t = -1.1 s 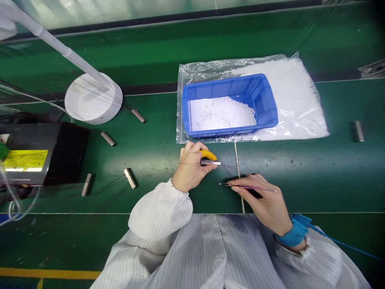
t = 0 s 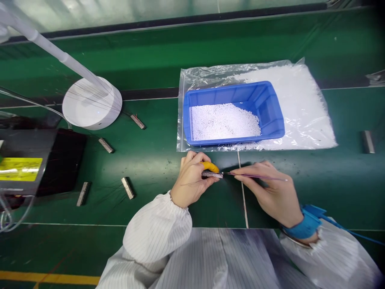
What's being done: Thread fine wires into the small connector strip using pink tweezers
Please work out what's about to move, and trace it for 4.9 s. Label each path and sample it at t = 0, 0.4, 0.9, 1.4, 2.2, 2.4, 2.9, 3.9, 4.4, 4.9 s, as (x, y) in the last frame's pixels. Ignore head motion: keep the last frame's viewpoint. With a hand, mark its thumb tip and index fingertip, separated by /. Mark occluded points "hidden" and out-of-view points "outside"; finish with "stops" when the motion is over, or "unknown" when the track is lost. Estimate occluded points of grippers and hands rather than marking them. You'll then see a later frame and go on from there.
pink tweezers: (255, 177) (248, 175) (251, 173) (250, 174) (240, 178) (257, 174) (268, 119) (258, 121) (254, 122) (288, 159)
right hand: (240, 178)/(234, 173) (233, 178)/(227, 172) (235, 178)/(230, 171) (233, 177)/(227, 172) (228, 179)/(223, 172) (237, 178)/(232, 169) (252, 125)/(251, 122) (245, 128)/(251, 132) (242, 128)/(248, 131) (254, 163)/(247, 153)

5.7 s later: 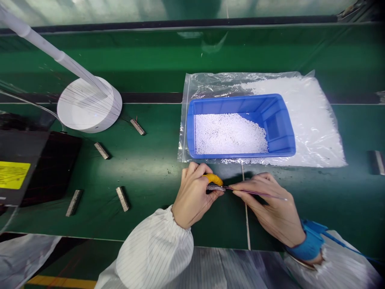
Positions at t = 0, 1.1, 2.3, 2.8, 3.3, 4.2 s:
pink tweezers: (255, 193) (255, 194) (259, 207) (258, 206) (271, 210) (257, 194)
right hand: (237, 194)/(231, 188) (236, 195)/(231, 190) (237, 204)/(236, 195) (238, 205)/(236, 195) (253, 206)/(249, 198) (238, 193)/(233, 188)

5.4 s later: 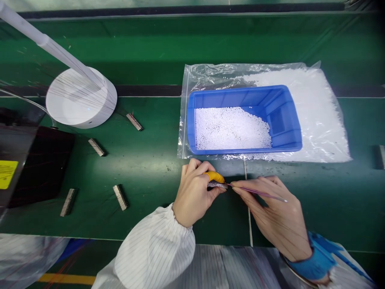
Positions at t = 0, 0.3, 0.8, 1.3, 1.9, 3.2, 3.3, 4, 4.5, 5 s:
pink tweezers: (256, 192) (275, 195) (295, 190) (290, 132) (265, 131) (261, 189) stops
right hand: (239, 190)/(233, 185) (250, 193)/(244, 185) (264, 191)/(260, 181) (264, 139)/(262, 131) (249, 137)/(249, 136) (241, 190)/(236, 184) stops

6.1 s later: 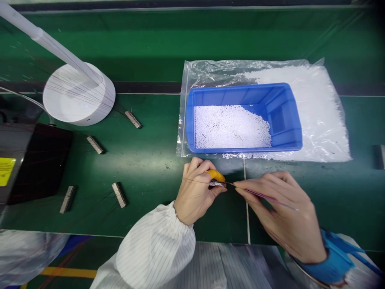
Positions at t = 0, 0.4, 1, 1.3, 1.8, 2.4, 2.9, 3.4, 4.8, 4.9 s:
pink tweezers: (262, 196) (354, 168) (294, 128) (297, 128) (305, 120) (299, 118) (298, 188) (264, 187) stops
left hand: (224, 186)/(218, 180) (222, 185)/(216, 174) (219, 184)/(214, 172) (218, 183)/(214, 172) (218, 184)/(214, 172) (218, 184)/(215, 172) (225, 185)/(221, 176) (226, 186)/(219, 179) stops
right hand: (242, 193)/(236, 186) (297, 168)/(302, 151) (272, 136)/(272, 130) (275, 136)/(275, 133) (279, 127)/(278, 124) (276, 125)/(276, 122) (265, 188)/(264, 180) (244, 188)/(239, 181) stops

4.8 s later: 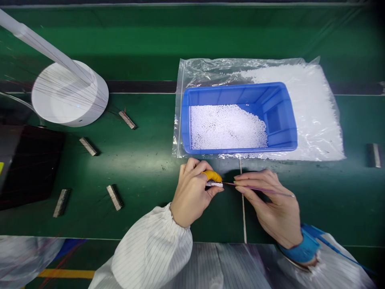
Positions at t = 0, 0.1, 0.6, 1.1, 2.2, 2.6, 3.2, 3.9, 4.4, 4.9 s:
pink tweezers: (259, 189) (259, 189) (256, 187) (271, 190) (260, 193) (257, 187) (261, 176) (228, 184) (255, 185) (354, 115)
right hand: (240, 189)/(236, 185) (239, 189)/(236, 184) (237, 188)/(233, 185) (250, 191)/(247, 185) (243, 193)/(239, 189) (241, 189)/(236, 185) (254, 184)/(245, 180) (227, 183)/(225, 182) (246, 186)/(237, 180) (284, 128)/(275, 115)

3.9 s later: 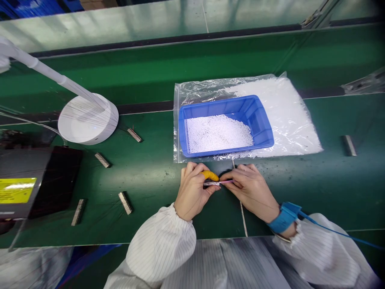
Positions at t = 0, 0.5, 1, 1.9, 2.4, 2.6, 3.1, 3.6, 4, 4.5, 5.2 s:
pink tweezers: (224, 182) (245, 179) (294, 116) (226, 123) (248, 118) (285, 160) (248, 181) (247, 182) (247, 183) (246, 182) (232, 181)
right hand: (223, 181)/(221, 181) (237, 180)/(230, 176) (253, 129)/(248, 120) (216, 129)/(217, 131) (228, 129)/(225, 127) (252, 165)/(248, 158) (231, 184)/(227, 181) (230, 184)/(227, 180) (231, 185)/(227, 182) (231, 184)/(226, 181) (225, 181)/(221, 182)

